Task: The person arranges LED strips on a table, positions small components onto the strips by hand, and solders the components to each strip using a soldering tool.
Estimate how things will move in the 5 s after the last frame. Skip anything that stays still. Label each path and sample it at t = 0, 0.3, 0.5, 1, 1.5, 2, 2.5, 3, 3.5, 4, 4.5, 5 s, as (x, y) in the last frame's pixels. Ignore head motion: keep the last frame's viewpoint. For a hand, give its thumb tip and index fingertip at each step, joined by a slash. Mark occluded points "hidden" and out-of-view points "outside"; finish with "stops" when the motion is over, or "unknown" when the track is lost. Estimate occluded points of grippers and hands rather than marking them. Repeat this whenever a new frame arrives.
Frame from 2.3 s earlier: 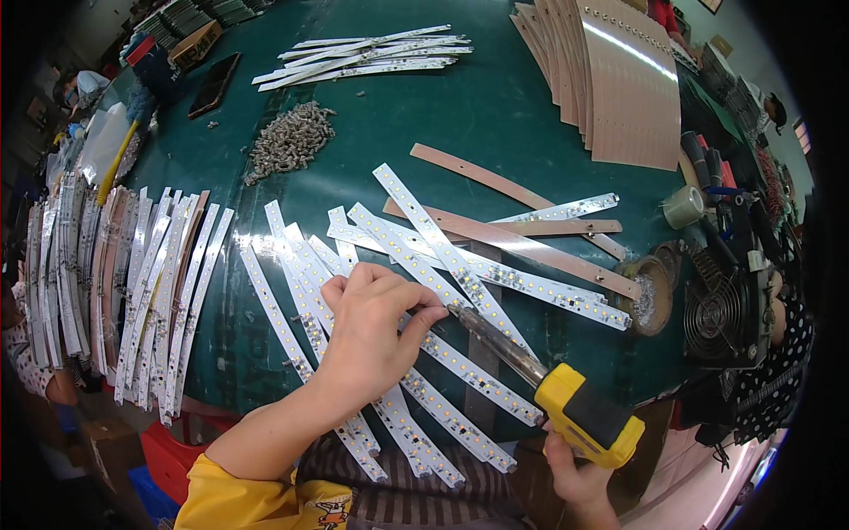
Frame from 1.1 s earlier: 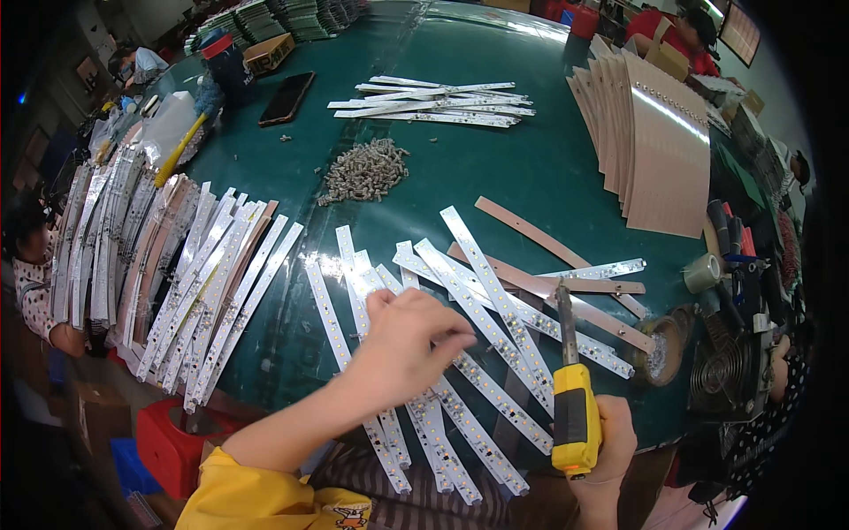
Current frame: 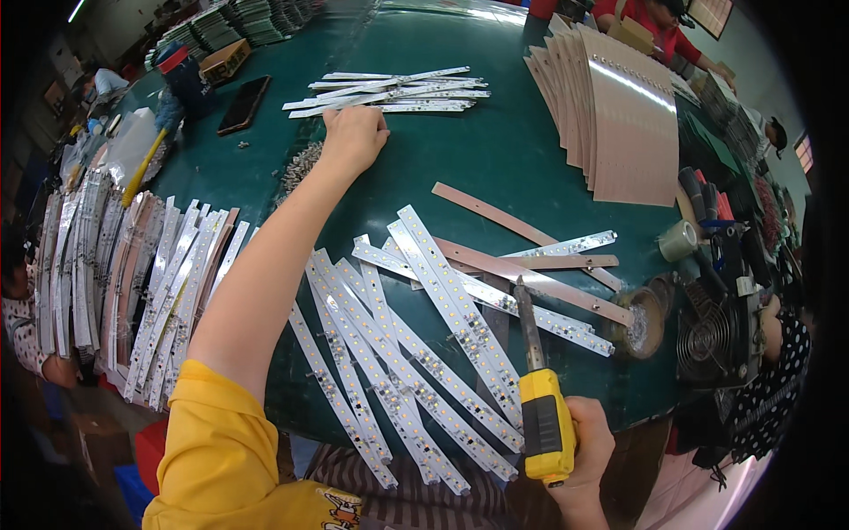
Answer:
yellow soldering gun: (543, 404) (541, 417) (571, 403) (566, 396) (579, 405) (594, 422) (609, 423) (638, 427) (624, 408) (628, 395) (633, 414) (598, 432)
small grey component: hidden (424, 151) (471, 293) (471, 321) (466, 327) (467, 326) (472, 329) (546, 467) (547, 462) (558, 458) (483, 353) (469, 326)
left hand: (386, 133)/(380, 129) (416, 161)/(412, 149) (459, 303)/(460, 288) (456, 332)/(463, 317) (455, 334)/(457, 322) (455, 335)/(459, 323) (459, 336)/(454, 329) (530, 476)/(529, 462) (534, 471)/(539, 458) (527, 472)/(549, 445) (459, 363)/(472, 350) (453, 337)/(456, 327)
right hand: (525, 432)/(557, 409) (521, 443)/(553, 422) (545, 429)/(578, 408) (543, 424)/(577, 403) (546, 430)/(584, 411) (543, 447)/(581, 425) (553, 451)/(569, 429) (536, 482)/(570, 431) (543, 459)/(567, 417) (552, 453)/(576, 409) (593, 445)/(599, 413) (556, 460)/(559, 435)

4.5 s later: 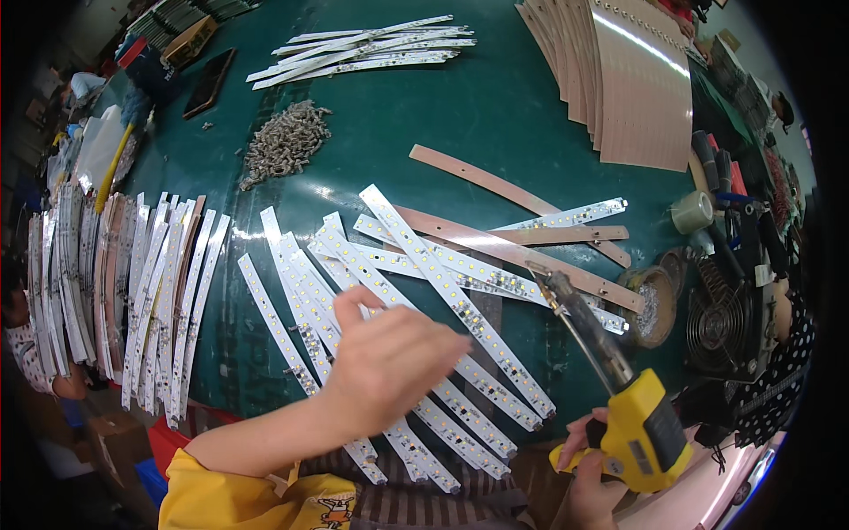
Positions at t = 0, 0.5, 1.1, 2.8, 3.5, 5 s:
yellow soldering gun: (637, 413) (599, 423) (583, 424) (584, 411) (559, 378) (642, 320)
white LED strip: (458, 301) (458, 301) (458, 301) (456, 299) (451, 291) (439, 324)
small grey component: (470, 344) (454, 311) (456, 310) (457, 310) hidden hidden
left hand: (443, 356)/(456, 343) (437, 323)/(439, 313) (434, 328)/(441, 318) (435, 330)/(442, 322) (443, 328)/(446, 324) (303, 179)/(299, 170)
right hand: (591, 448)/(600, 408) (553, 452)/(557, 425) (554, 451)/(558, 424) (561, 443)/(564, 421) (540, 406)/(571, 387) (583, 370)/(628, 339)

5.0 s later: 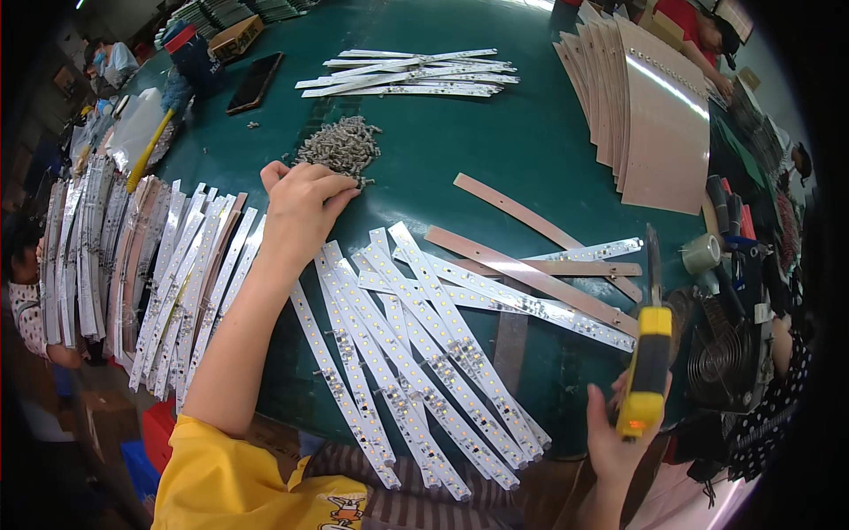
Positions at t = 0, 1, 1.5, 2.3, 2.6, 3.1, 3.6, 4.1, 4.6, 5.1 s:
yellow soldering gun: (650, 351) (586, 339) (528, 329) (543, 369) (556, 389) (539, 400) (606, 430) (612, 434) (617, 429) (621, 429)
white LED strip: (517, 298) (517, 298) hidden hidden (476, 341) (473, 329) (483, 323) stops
small grey component: (361, 185) (445, 302) hidden hidden hidden hidden (517, 411) (535, 456) (537, 447) (541, 451)
left hand: (352, 191)/(349, 182) (427, 303)/(434, 301) (445, 327)/(452, 320) (453, 341)/(462, 335) (450, 370)/(460, 359) (458, 357)/(462, 350) (500, 418)/(498, 415) (515, 472)/(520, 451) (522, 459)/(529, 443) (515, 460)/(536, 449)
right hand: (593, 394)/(636, 368) (595, 363)/(612, 329) (573, 353)/(572, 321) (575, 394)/(583, 355) (561, 415)/(580, 378) (548, 420)/(563, 389) (533, 458)/(573, 430) (537, 458)/(558, 433) (540, 454)/(562, 432) (541, 458)/(582, 420)

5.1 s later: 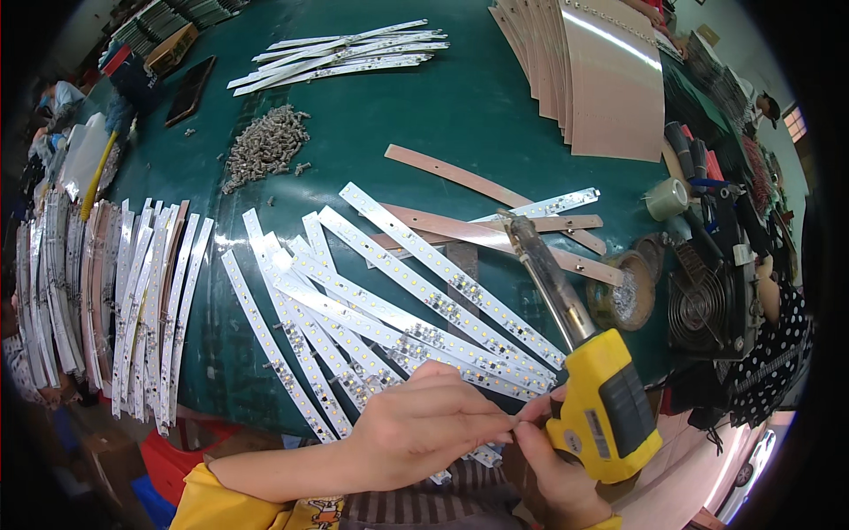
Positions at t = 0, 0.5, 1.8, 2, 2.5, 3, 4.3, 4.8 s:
yellow soldering gun: (601, 391) (625, 393) (578, 410) (575, 410) (568, 409) (555, 412) (630, 370) (584, 353)
small grey component: (515, 424) (515, 409) (444, 314) (435, 302) (437, 304) (436, 305) (441, 307) hidden
small grey component: hidden hidden hidden hidden hidden hidden (285, 178) (328, 215)
left hand: (487, 437)/(506, 423) (498, 435)/(510, 417) (406, 334)/(418, 314) (408, 324)/(413, 312) (417, 319)/(414, 311) (412, 318)/(411, 316) (279, 183)/(269, 170) (224, 212)/(226, 201)
right hand: (516, 431)/(556, 385) (545, 427)/(581, 385) (550, 440)/(556, 407) (543, 442)/(548, 409) (541, 439)/(551, 411) (532, 438)/(539, 409) (597, 406)/(595, 371) (547, 416)/(593, 348)

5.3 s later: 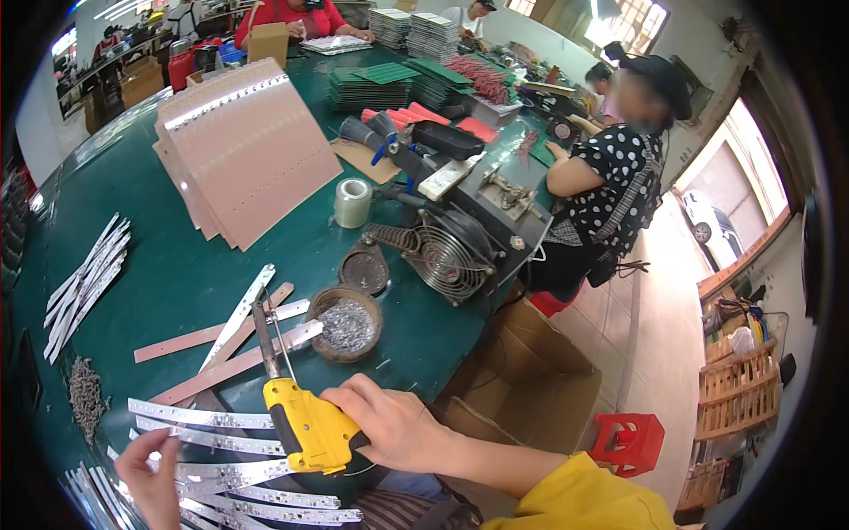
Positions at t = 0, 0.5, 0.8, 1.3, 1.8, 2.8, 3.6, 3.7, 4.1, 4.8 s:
yellow soldering gun: (302, 417) (350, 409) (363, 439) (373, 425) (369, 423) (371, 436) (366, 431) (380, 417) (390, 410) (394, 417)
white LED strip: (219, 441) (229, 438) (228, 452) (238, 457) stops
white LED strip: (219, 419) (219, 419) (225, 430) (230, 426) (235, 423) (235, 424) (234, 424) (241, 425) (239, 421) (237, 419)
small grey component: (185, 430) (238, 438) (225, 435) (232, 440) (235, 431) stops
left hand: (166, 440)/(160, 433) (234, 450)/(232, 442) (228, 445)/(226, 440) (235, 448)/(226, 441) (236, 442)/(228, 432) (232, 441)/(222, 436) (227, 444)/(227, 441) (229, 445)/(226, 443) (235, 441)/(228, 440) (237, 441)/(230, 441)
right hand: (358, 437)/(327, 391) (363, 439)/(354, 397) (366, 470)/(366, 427) (371, 444)/(370, 414) (369, 442)/(371, 415) (366, 468)/(375, 419) (367, 465)/(373, 420) (379, 450)/(380, 412) (398, 447)/(387, 420) (401, 456)/(391, 424)

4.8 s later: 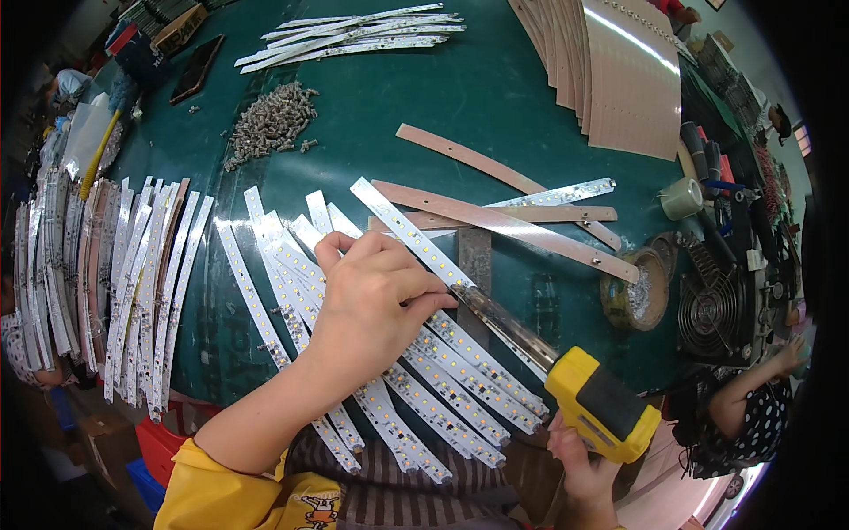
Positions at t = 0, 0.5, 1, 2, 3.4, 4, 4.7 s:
yellow soldering gun: (590, 395) (614, 374) (604, 362) (552, 339) (466, 405) (496, 392) (656, 343)
bunch of white LED strips: (394, 358) (394, 358) (394, 358) (383, 330) (373, 351) (366, 349) (360, 30)
left hand: (440, 301)/(433, 296) (442, 302)/(432, 296) (438, 308)/(426, 297) (351, 407)/(382, 415) (430, 431)/(429, 422) (433, 437)/(435, 404) (425, 17)/(425, 25)
right hand: (563, 432)/(577, 398) (549, 409)/(588, 374) (551, 389)/(588, 363) (535, 379)/(563, 344) (454, 447)/(476, 411) (444, 444)/(455, 422) (626, 366)/(629, 333)

